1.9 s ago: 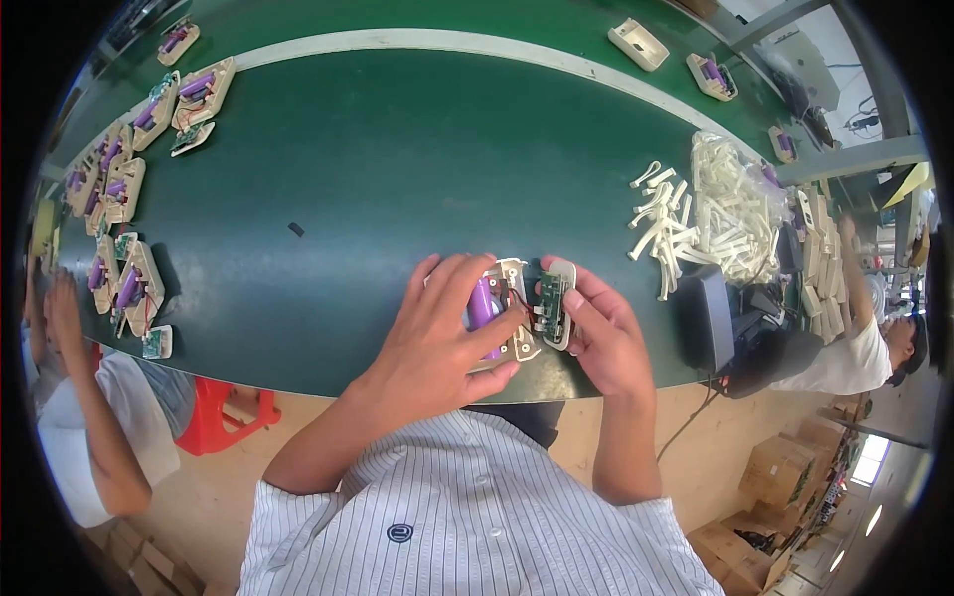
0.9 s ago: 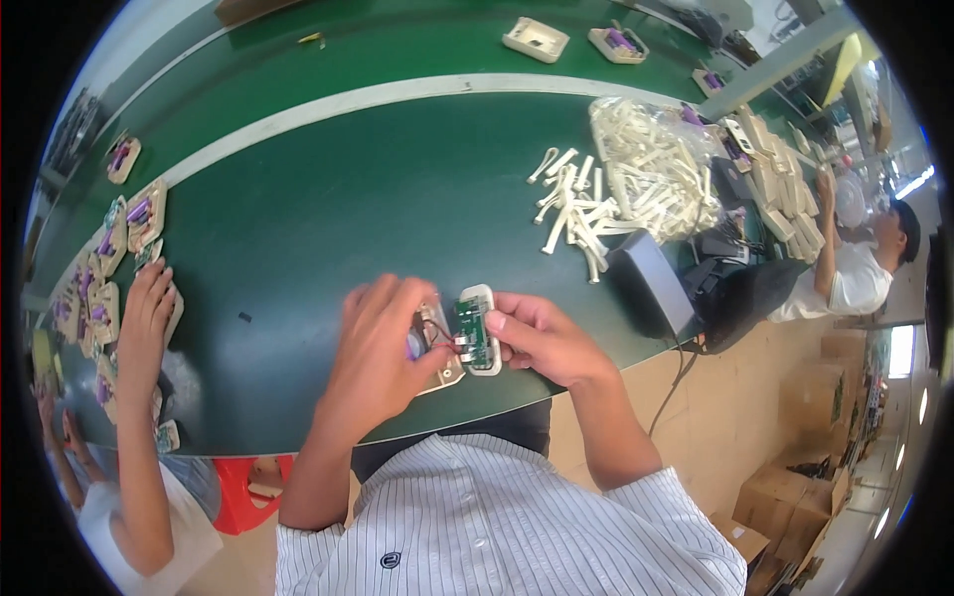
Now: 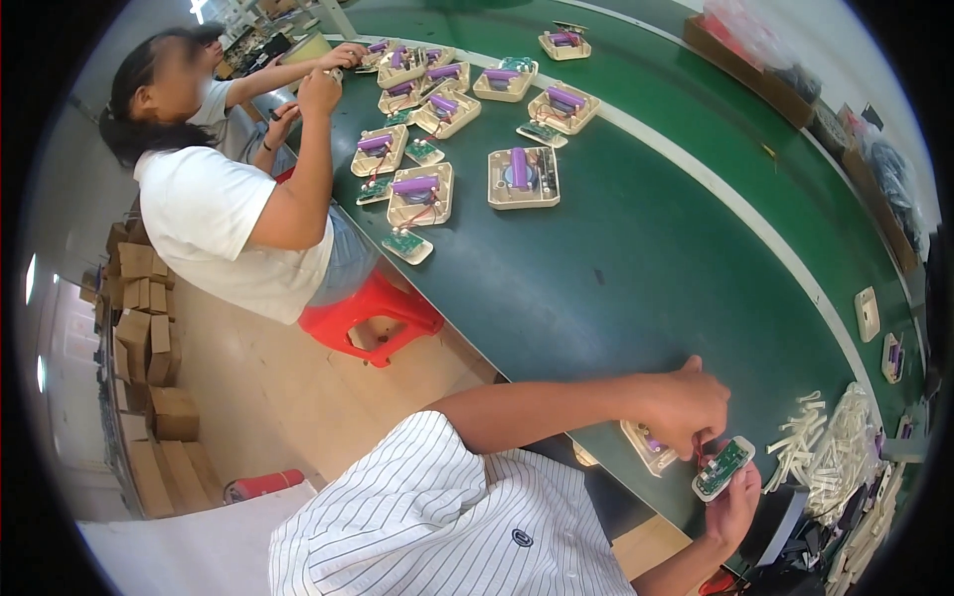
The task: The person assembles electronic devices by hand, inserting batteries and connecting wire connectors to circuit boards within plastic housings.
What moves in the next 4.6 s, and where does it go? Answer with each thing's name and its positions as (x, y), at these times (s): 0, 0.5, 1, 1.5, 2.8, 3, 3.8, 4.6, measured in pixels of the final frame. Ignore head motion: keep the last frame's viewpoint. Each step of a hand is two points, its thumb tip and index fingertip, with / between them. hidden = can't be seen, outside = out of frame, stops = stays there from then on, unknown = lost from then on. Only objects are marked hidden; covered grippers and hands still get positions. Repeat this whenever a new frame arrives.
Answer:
beige housing with purple battery: (653, 438) (652, 421) (653, 414) (652, 428) (663, 435) (666, 430) (651, 429) (653, 431)
beige end panel with green circuit board: (723, 468) (705, 464) (681, 450) (684, 451) (693, 454) (692, 452) (671, 454) (677, 454)
left hand: (678, 462)/(686, 449) (676, 444)/(682, 440) (631, 469)/(682, 411) (629, 466)/(675, 429) (653, 469)/(676, 435) (652, 466)/(675, 432) (630, 468)/(685, 409) (632, 470)/(685, 408)
right hand: (740, 468)/(727, 444) (726, 459)/(710, 444) (683, 454)/(686, 427) (695, 448)/(681, 434) (697, 452)/(709, 423) (699, 450)/(711, 421) (661, 460)/(687, 431) (674, 458)/(683, 442)

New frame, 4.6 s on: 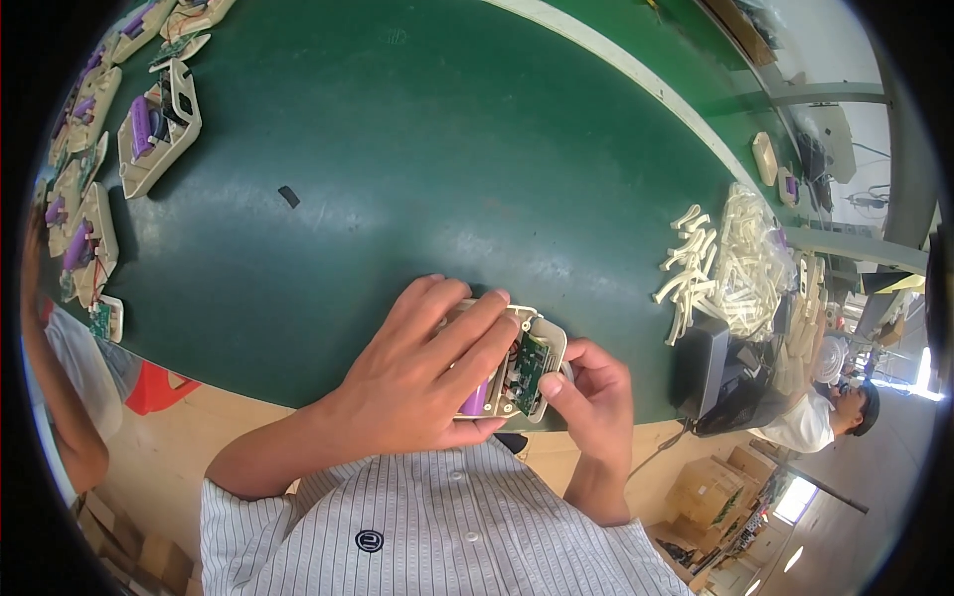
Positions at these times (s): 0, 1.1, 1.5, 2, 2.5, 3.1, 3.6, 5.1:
beige housing with purple battery: (486, 361) (485, 360) (487, 360) (491, 360) (492, 361) (489, 361) (490, 355) (448, 337)
beige end panel with green circuit board: (537, 368) (532, 367) (533, 365) (535, 365) (538, 365) (533, 366) (521, 352) (465, 345)
cream loop strap: (566, 370) (563, 371) (567, 366) (567, 364) (569, 361) (565, 365) (553, 352) (576, 344)
left hand: (489, 409)/(515, 320) (487, 406)/(514, 321) (486, 407)/(514, 324) (486, 408)/(512, 323) (487, 407)/(513, 322) (483, 409)/(511, 322) (482, 402)/(529, 318) (412, 389)/(502, 338)
right hand: (534, 376)/(536, 348) (529, 375)/(533, 351) (535, 370)/(536, 344) (538, 369)/(535, 347) (544, 365)/(539, 347) (536, 371)/(534, 351) (520, 353)/(521, 335) (580, 355)/(576, 318)

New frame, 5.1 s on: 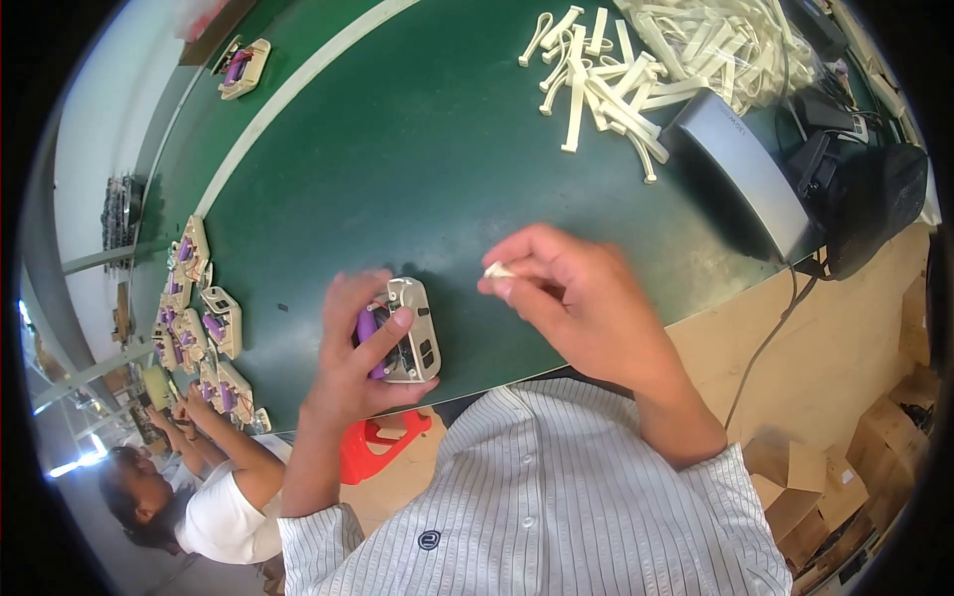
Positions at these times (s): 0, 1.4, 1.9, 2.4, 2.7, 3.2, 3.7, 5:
beige housing with purple battery: (400, 331) (357, 347) (376, 343) (385, 333) (375, 335) (211, 157) (232, 87) (192, 138)
beige end panel with green circuit board: (423, 328) (364, 353) (388, 352) (397, 336) (382, 338) (219, 145) (235, 76) (197, 113)
cream loop strap: (501, 273) (444, 281) (435, 266) (417, 283) (438, 283) (247, 75) hidden hidden
beige housing with purple battery: (244, 69) (244, 69) (244, 69) (244, 69) (244, 69) (244, 69) (295, 16) (383, 388)
beige end panel with green circuit board: (225, 55) (225, 55) (225, 55) (225, 55) (225, 55) (225, 55) outside (336, 394)
left hand: (425, 378)/(415, 313) (436, 368)/(430, 294) (428, 368)/(416, 282) (427, 376)/(419, 294) (429, 372)/(426, 295) (291, 166)/(231, 93) (296, 77)/(234, 64) (459, 369)/(329, 303)
right hand: (507, 282)/(488, 248) (453, 285)/(447, 277) (447, 274)/(430, 262) (453, 287)/(440, 279) (459, 281)/(447, 273) (360, 37)/outside (358, 11)/outside (377, 341)/(387, 282)

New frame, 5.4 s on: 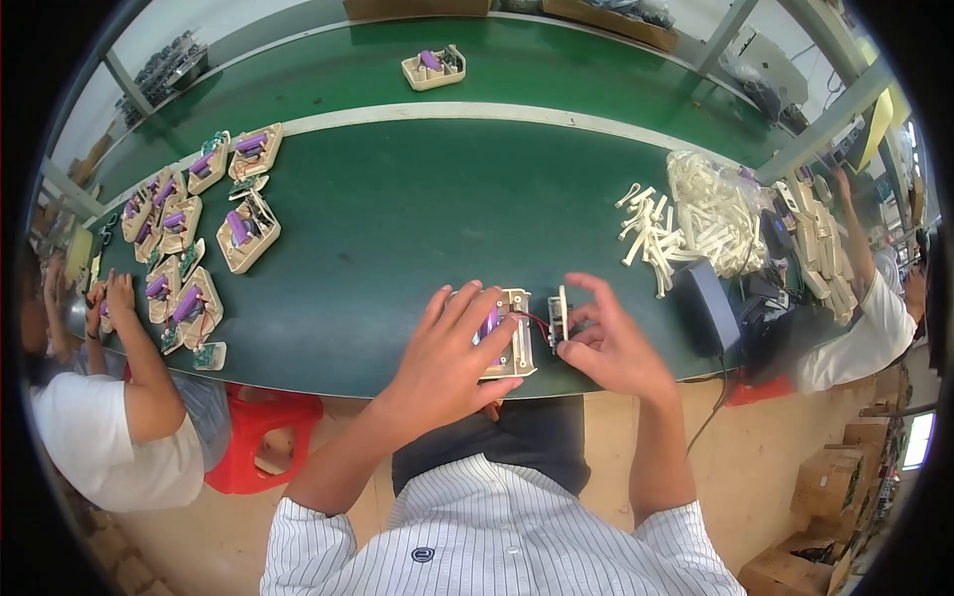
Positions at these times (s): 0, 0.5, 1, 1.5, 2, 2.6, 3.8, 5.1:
beige housing with purple battery: (496, 334) (482, 345) (477, 338) (483, 342) (494, 344) (497, 331) (493, 321) (501, 326)
beige end panel with green circuit board: (559, 319) (534, 350) (546, 343) (534, 348) (531, 351) (526, 314) (506, 299) (505, 298)
left hand: (506, 387)/(517, 320) (552, 377)/(529, 320) (556, 374)/(536, 322) (557, 376)/(551, 329) (548, 385)/(555, 337) (519, 393)/(526, 326) (518, 385)/(519, 314) (516, 391)/(510, 342)
right hand: (564, 348)/(570, 282) (588, 355)/(582, 284) (593, 329)/(589, 277) (588, 340)/(581, 294) (596, 344)/(589, 293) (559, 360)/(551, 307) (546, 346)/(547, 296) (535, 341)/(540, 297)

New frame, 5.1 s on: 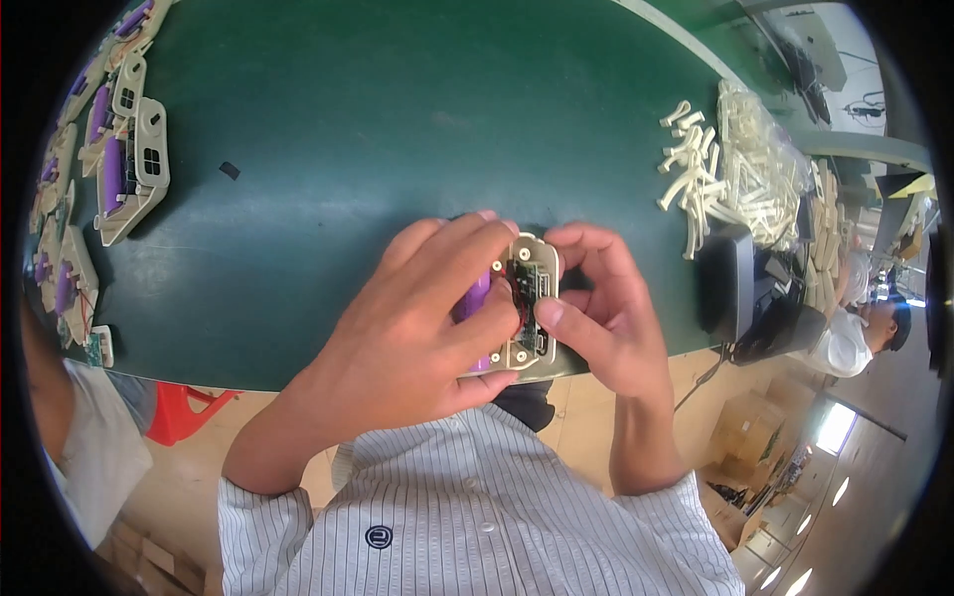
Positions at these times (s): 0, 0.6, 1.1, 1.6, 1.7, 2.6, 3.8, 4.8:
beige housing with purple battery: (496, 305) (489, 296) (488, 298) (489, 299) (487, 299) (496, 304) (484, 298) (469, 293)
left hand: (495, 369)/(497, 309) (492, 354)/(503, 280) (492, 361)/(499, 292) (492, 366)/(499, 296) (490, 366)/(497, 295) (499, 370)/(498, 303) (484, 372)/(499, 331) (463, 368)/(487, 338)
right hand: (532, 306)/(545, 234) (538, 283)/(542, 217) (546, 297)/(548, 234) (550, 288)/(553, 226) (546, 294)/(548, 232) (553, 308)/(552, 242) (532, 313)/(544, 222) (525, 309)/(532, 228)

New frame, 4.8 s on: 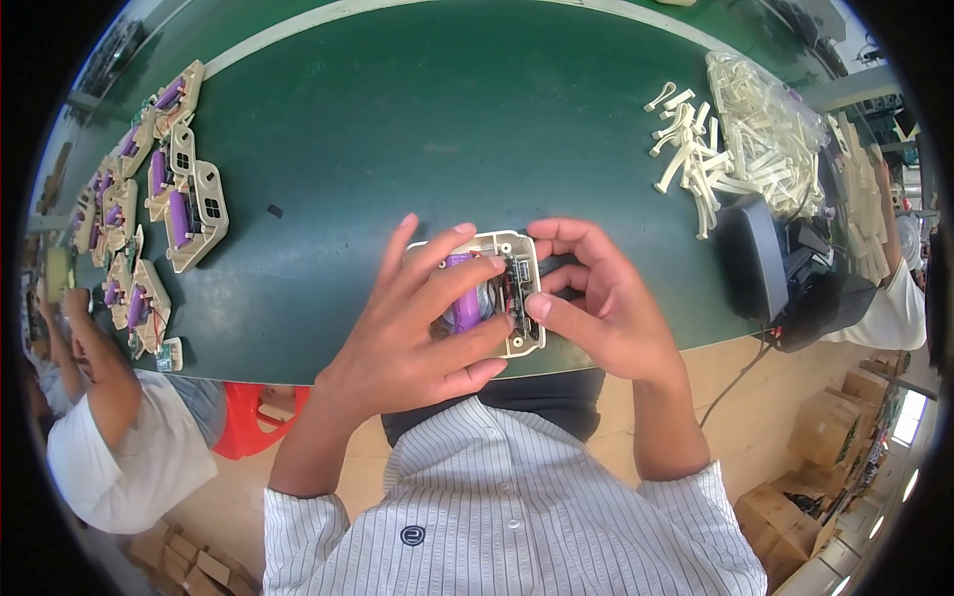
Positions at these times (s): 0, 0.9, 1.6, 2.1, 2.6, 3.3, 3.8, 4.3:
beige housing with purple battery: (481, 295) (487, 296) (487, 295) (461, 295) (475, 290) (479, 302) stops
beige end panel with green circuit board: (526, 294) (535, 291) (534, 295) (501, 307) (504, 301) (501, 313) stops
cream loop strap: hidden hidden hidden (629, 118) (551, 226) (553, 263) (541, 261) (524, 268)
left hand: (483, 365)/(497, 334) (476, 367)/(486, 323) (480, 367)/(487, 317) (435, 358)/(458, 320) (476, 382)/(495, 236) (476, 368)/(518, 252) (476, 368)/(521, 259) (475, 361)/(523, 269)
right hand: (526, 303)/(529, 231) (514, 318)/(545, 219) (521, 354)/(551, 239) (658, 126)/(651, 104) (559, 216)/(544, 199) (542, 268)/(536, 247) stops

